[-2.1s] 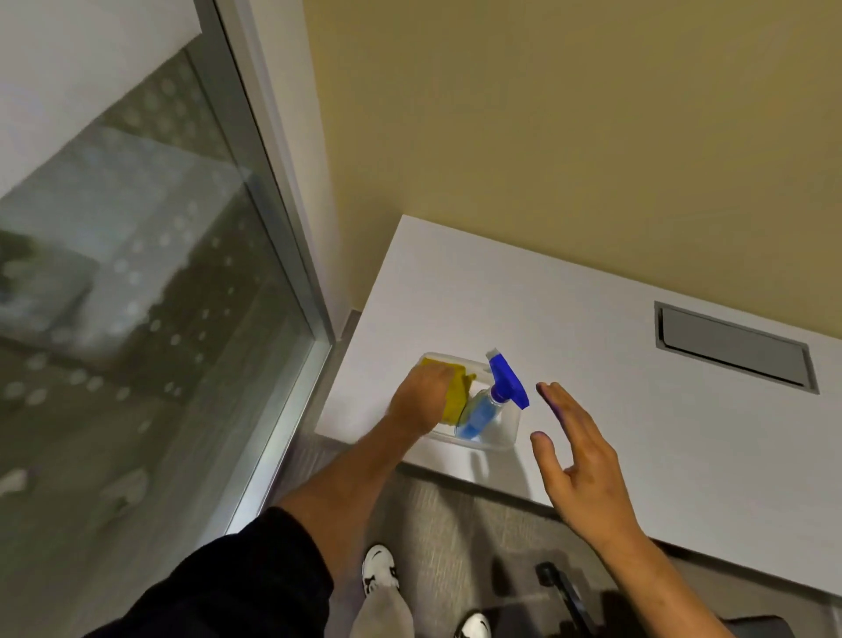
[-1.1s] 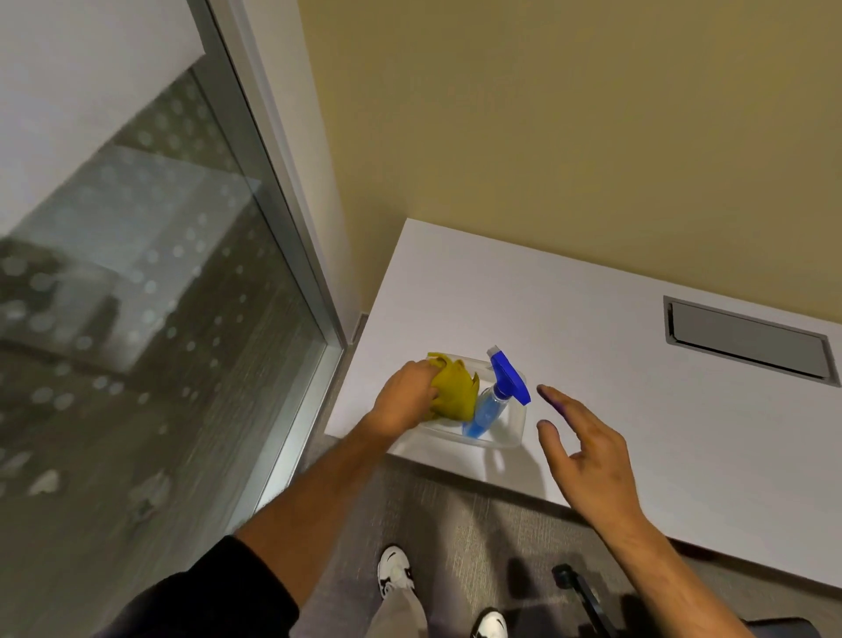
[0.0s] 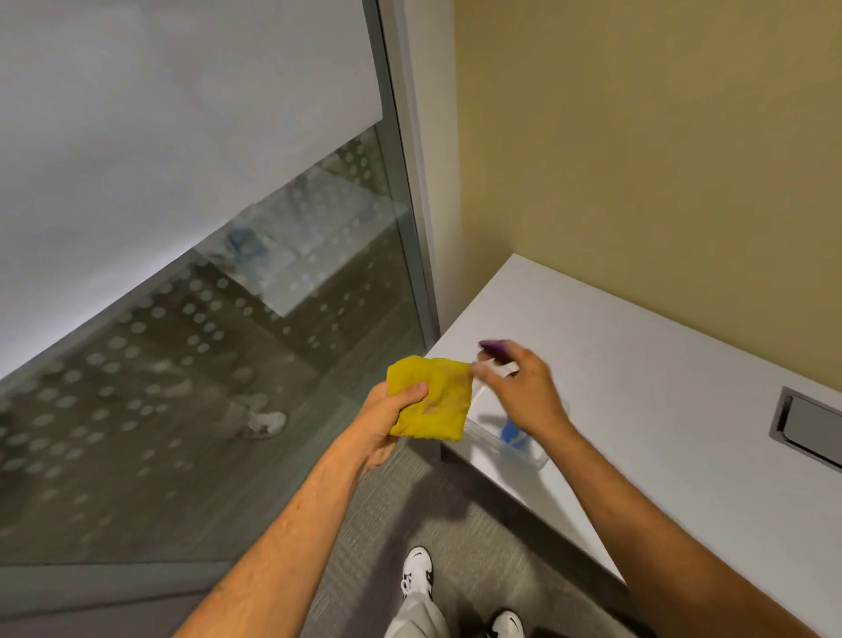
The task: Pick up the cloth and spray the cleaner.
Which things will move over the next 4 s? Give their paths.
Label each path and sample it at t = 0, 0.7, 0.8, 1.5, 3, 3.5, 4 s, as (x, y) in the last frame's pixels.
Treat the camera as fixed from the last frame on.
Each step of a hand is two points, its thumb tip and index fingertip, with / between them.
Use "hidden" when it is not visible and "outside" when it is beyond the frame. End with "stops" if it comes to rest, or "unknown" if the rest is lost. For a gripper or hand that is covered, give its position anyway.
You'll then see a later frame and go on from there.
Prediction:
yellow cloth: (430, 397) (420, 373) (418, 371) (415, 358) stops
blue spray bottle: (517, 424) (521, 411) (520, 405) (515, 432) (525, 460) (526, 460) (529, 422)
left hand: (428, 392)/(431, 380) (414, 365)/(415, 355) (409, 356)/(413, 353) (392, 337)/(395, 327) (396, 340)/(393, 321) (409, 331)/(407, 312) (399, 333)/(392, 310)
right hand: (475, 363)/(480, 344) (503, 398)/(523, 367) (506, 384)/(513, 368) (479, 370)/(472, 381) (480, 380)/(483, 397) (475, 382)/(480, 399) (500, 360)/(505, 361)

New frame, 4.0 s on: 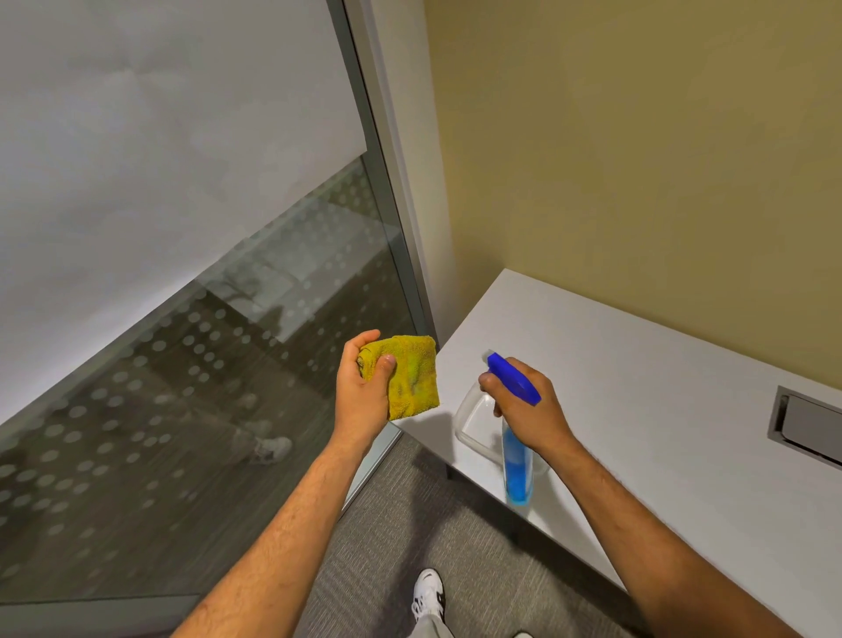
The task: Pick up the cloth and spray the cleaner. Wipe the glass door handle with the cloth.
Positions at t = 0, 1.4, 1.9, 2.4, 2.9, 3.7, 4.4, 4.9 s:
yellow cloth: (401, 375) (372, 457) outside outside outside outside outside outside
blue spray bottle: (516, 434) (537, 422) (537, 422) hidden hidden hidden hidden hidden
left hand: (385, 354)/(377, 332) (359, 425)/(349, 393) outside/(6, 617) outside outside outside outside outside
right hand: (481, 375)/(487, 376) (402, 422)/(425, 363) outside/(97, 632) outside outside outside outside outside

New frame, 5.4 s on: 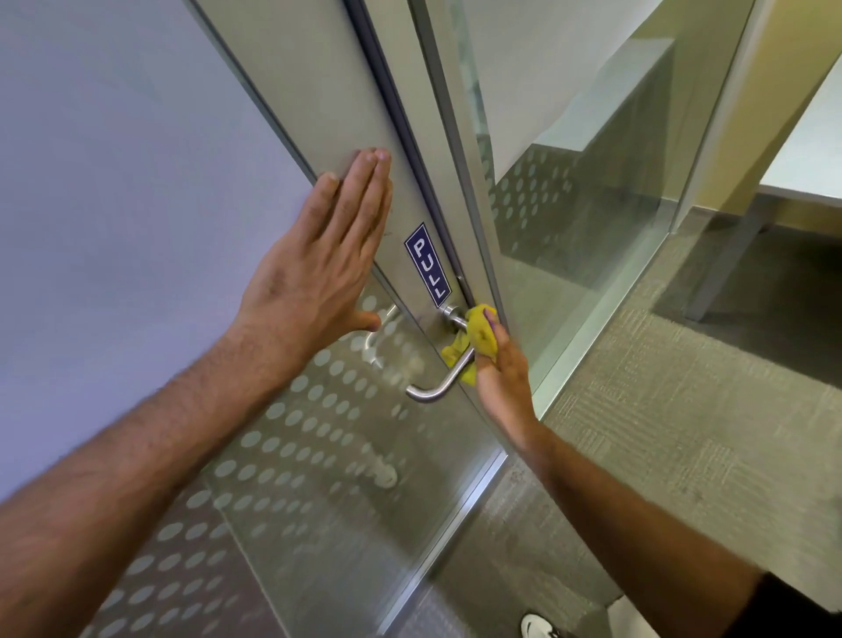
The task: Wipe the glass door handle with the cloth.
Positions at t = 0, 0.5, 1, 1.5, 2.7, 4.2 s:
yellow cloth: (472, 342) (438, 398) (418, 340) (410, 253) (431, 399) (455, 317)
right hand: (475, 335)/(469, 319) (450, 394)/(427, 383) (401, 381)/(415, 325) (401, 301)/(404, 234) (444, 423)/(418, 387) (453, 338)/(447, 322)

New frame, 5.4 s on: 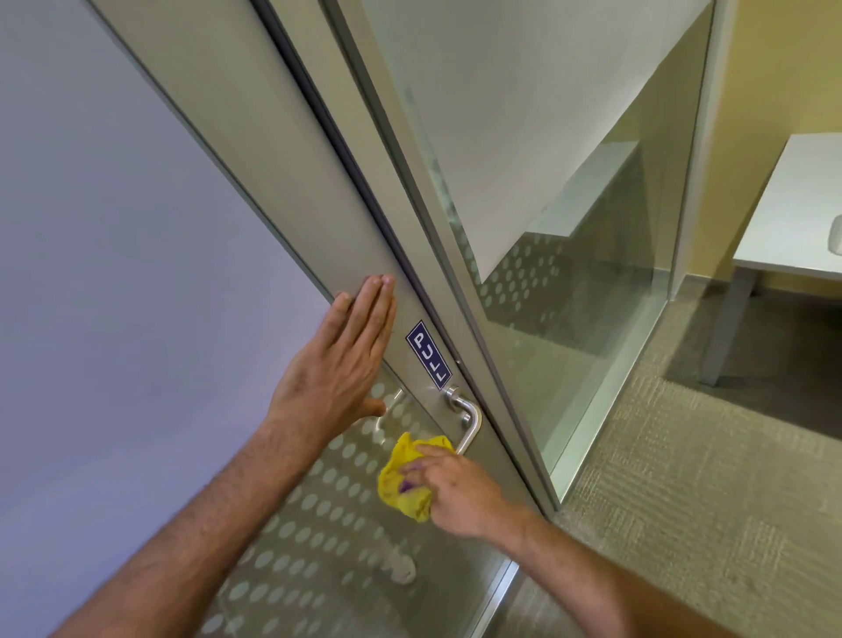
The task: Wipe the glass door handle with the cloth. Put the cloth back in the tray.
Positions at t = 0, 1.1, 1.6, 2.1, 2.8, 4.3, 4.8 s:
yellow cloth: (412, 476) (526, 438) (453, 442) (482, 394) (507, 412) outside outside
left hand: (386, 407)/(378, 285) (397, 395)/(370, 288) (396, 394)/(370, 287) (397, 397)/(370, 286) (505, 431)/(446, 315) outside outside
right hand: (418, 494)/(397, 481) (524, 461)/(540, 428) (426, 466)/(436, 444) (477, 438)/(474, 383) (522, 408)/(505, 387) outside outside

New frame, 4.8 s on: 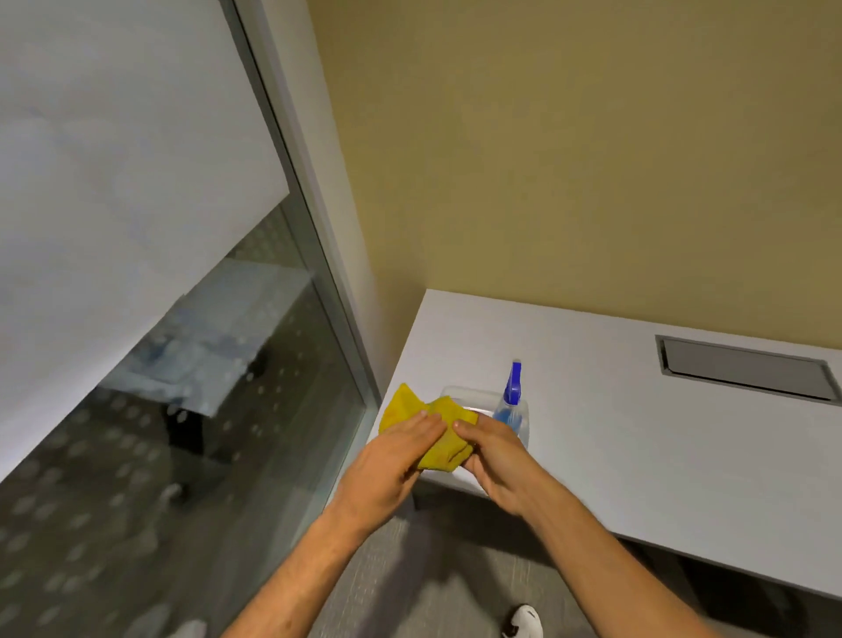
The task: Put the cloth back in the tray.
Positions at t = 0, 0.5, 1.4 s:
yellow cloth: (432, 429) (446, 412) (461, 408)
left hand: (425, 467)/(437, 424) (436, 419)/(434, 408) (427, 386)/(433, 403)
right hand: (452, 424)/(446, 413) (461, 401)/(463, 381) (457, 441)/(461, 413)

